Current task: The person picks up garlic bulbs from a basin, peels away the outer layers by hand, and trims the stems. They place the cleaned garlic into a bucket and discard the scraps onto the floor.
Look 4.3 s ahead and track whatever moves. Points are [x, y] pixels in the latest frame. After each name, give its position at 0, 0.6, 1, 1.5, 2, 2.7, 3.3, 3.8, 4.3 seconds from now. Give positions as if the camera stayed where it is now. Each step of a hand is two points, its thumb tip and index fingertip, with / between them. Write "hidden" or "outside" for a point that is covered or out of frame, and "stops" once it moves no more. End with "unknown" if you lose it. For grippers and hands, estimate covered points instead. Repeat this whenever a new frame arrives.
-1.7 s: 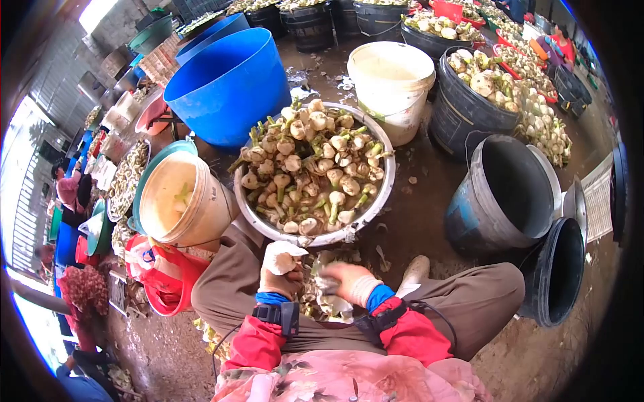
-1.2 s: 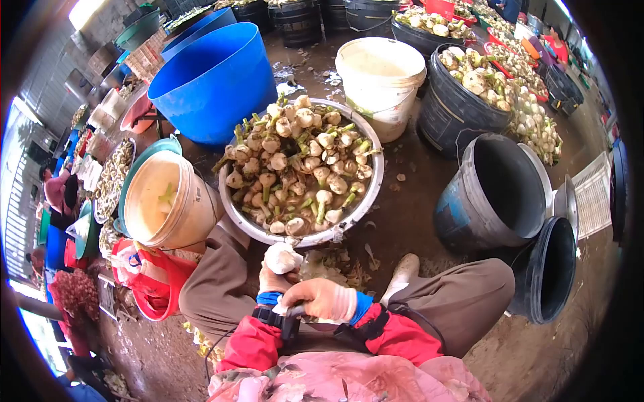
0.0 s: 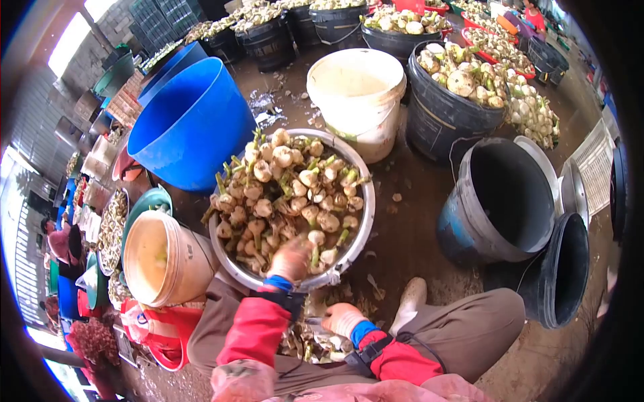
small paring knife: [315, 321] [316, 305] [312, 311] [322, 309] [324, 307] [349, 286] [307, 317] [321, 310] [331, 304]
garlic bulb with stem: hidden [297, 298] [300, 320] [298, 315] [302, 319] [266, 319] [286, 311] [295, 306] hidden
left hand: [304, 251]/[302, 242] [302, 307]/[299, 286] [319, 324]/[296, 301] [287, 313]/[295, 299] [284, 317]/[294, 301] [247, 308]/[266, 303] [286, 313]/[281, 299] [287, 301]/[292, 294] [343, 184]/[339, 174]
right hand: [322, 323]/[326, 315] [312, 305]/[312, 288] [314, 311]/[306, 296] [326, 315]/[311, 298] [319, 309]/[315, 294] [346, 297]/[341, 273] [310, 319]/[301, 296] [325, 312]/[317, 301] [330, 304]/[322, 294]

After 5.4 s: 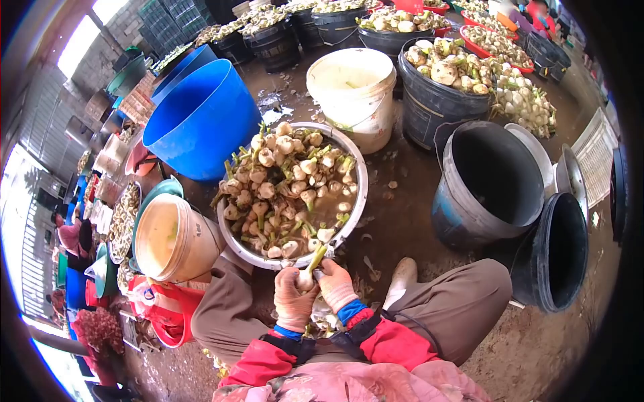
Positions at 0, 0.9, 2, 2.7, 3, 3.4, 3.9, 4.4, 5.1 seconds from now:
small paring knife: [319, 273] [318, 275] hidden [300, 297] [317, 294] [318, 286] hidden hidden [343, 262]
garlic bulb with stem: [305, 280] [300, 275] [284, 289] [277, 288] [278, 272] [319, 71] hidden hidden hidden
left hand: [318, 285]/[295, 269] [283, 266]/[297, 257] [273, 281]/[282, 275] [260, 271]/[277, 275] [260, 261]/[281, 261] [275, 94]/[296, 99] [318, 262]/[321, 269] [322, 262]/[326, 272] [352, 176]/[347, 179]
right hand: [316, 272]/[313, 260] [316, 273]/[311, 262] [340, 275]/[334, 263] [301, 301]/[292, 291] [322, 302]/[319, 297] [320, 290]/[320, 281] [318, 273]/[322, 280] [321, 276]/[320, 263] [342, 262]/[342, 252]

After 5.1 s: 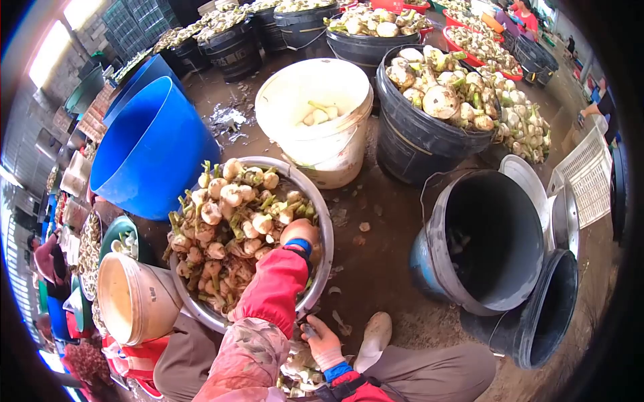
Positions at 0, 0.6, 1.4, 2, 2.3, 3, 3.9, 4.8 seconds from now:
small paring knife: [309, 331] [292, 338] [266, 342] [271, 328] [279, 345] [267, 354] [262, 367] [260, 373]
small garlic bulb with stem: hidden [252, 343] [254, 338] [256, 335] [264, 348] [248, 361] [239, 376] [238, 366]
left hand: [315, 229]/[309, 230] [249, 343]/[256, 331] [273, 365]/[263, 348] [245, 342]/[261, 346] [278, 369]/[254, 341] [255, 365]/[248, 352] [246, 389]/[241, 353] [229, 362]/[234, 357]
right hand: [307, 331]/[307, 319] [292, 342]/[289, 325] [264, 346]/[260, 337] [272, 335]/[271, 317] [280, 341]/[280, 338] [267, 356]/[258, 341] [270, 369]/[250, 354] [265, 375]/[244, 356]

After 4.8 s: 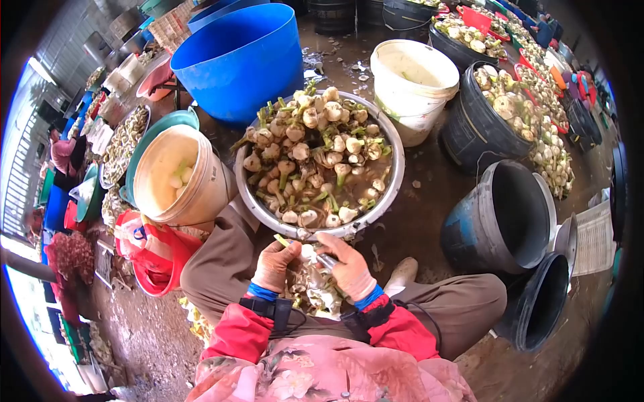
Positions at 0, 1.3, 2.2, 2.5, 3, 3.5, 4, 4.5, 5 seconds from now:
small paring knife: [327, 260] hidden [341, 256] [351, 246] [341, 249] [345, 251] [345, 250] [337, 251] [341, 256]
small garlic bulb with stem: [302, 252] [533, 212] hidden hidden hidden hidden hidden hidden hidden
garlic bulb with stem: hidden hidden hidden [371, 201] [332, 252] [328, 251] [336, 251] [318, 253] [332, 269]
left hand: [298, 244]/[300, 243] [534, 202]/[513, 187] [387, 186]/[377, 180] [376, 207]/[369, 190] [341, 260]/[335, 237] [318, 249]/[325, 237] [333, 240]/[336, 236] [332, 254]/[319, 244] [336, 281]/[330, 248]
right hand: [330, 265]/[320, 237] [335, 271]/[330, 262] [341, 257]/[337, 248] [354, 248]/[352, 237] [341, 249]/[340, 231] [342, 252]/[341, 232] [343, 251]/[342, 236] [341, 255]/[336, 237] [339, 257]/[337, 247]

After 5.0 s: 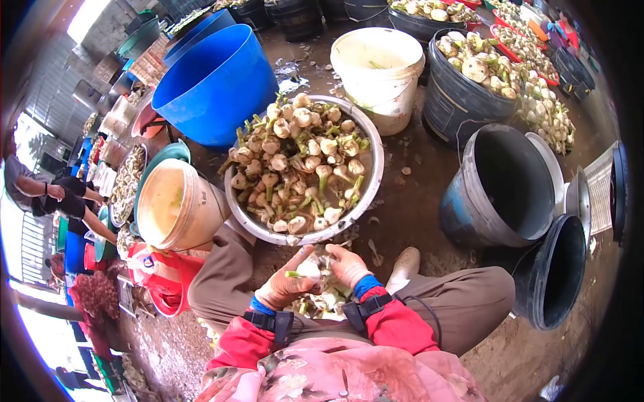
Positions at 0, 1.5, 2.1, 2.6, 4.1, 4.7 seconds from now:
garlic bulb with stem: [311, 270] [312, 244] [323, 223] hidden hidden hidden
left hand: [312, 282]/[310, 250] [317, 263]/[315, 250] [321, 232]/[320, 222] [368, 169]/[363, 167] [306, 266]/[299, 244] [281, 250]/[297, 242]
right hand: [327, 258]/[326, 248] [324, 253]/[320, 237] [330, 279]/[319, 272] [332, 261]/[332, 260] [311, 258]/[305, 240] [324, 254]/[317, 232]

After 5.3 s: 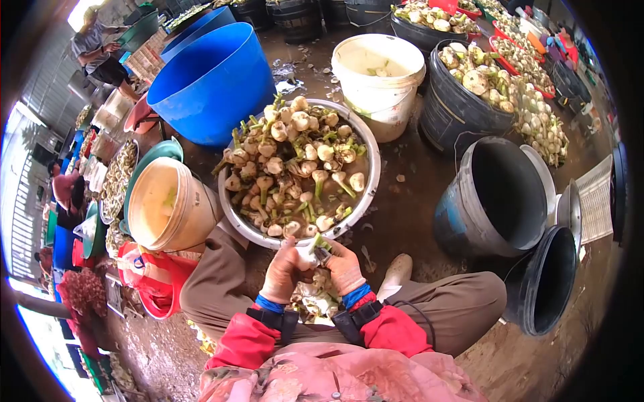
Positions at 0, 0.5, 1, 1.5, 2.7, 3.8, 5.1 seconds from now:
small paring knife: [322, 253] [310, 265] [331, 261] [320, 254] hidden [300, 258] hidden
garlic bulb with stem: [305, 253] [287, 258] [294, 284] [296, 268] hidden hidden hidden
left hand: [292, 253]/[304, 238] [304, 257]/[283, 242] [291, 268]/[301, 271] [284, 260]/[289, 259] [362, 164]/[360, 158] [288, 279]/[281, 250] [271, 269]/[272, 249]
right hand: [318, 253]/[318, 240] [306, 262]/[302, 252] [335, 266]/[329, 256] [317, 257]/[316, 238] [322, 270]/[318, 262] [295, 262]/[290, 252] [294, 251]/[293, 241]

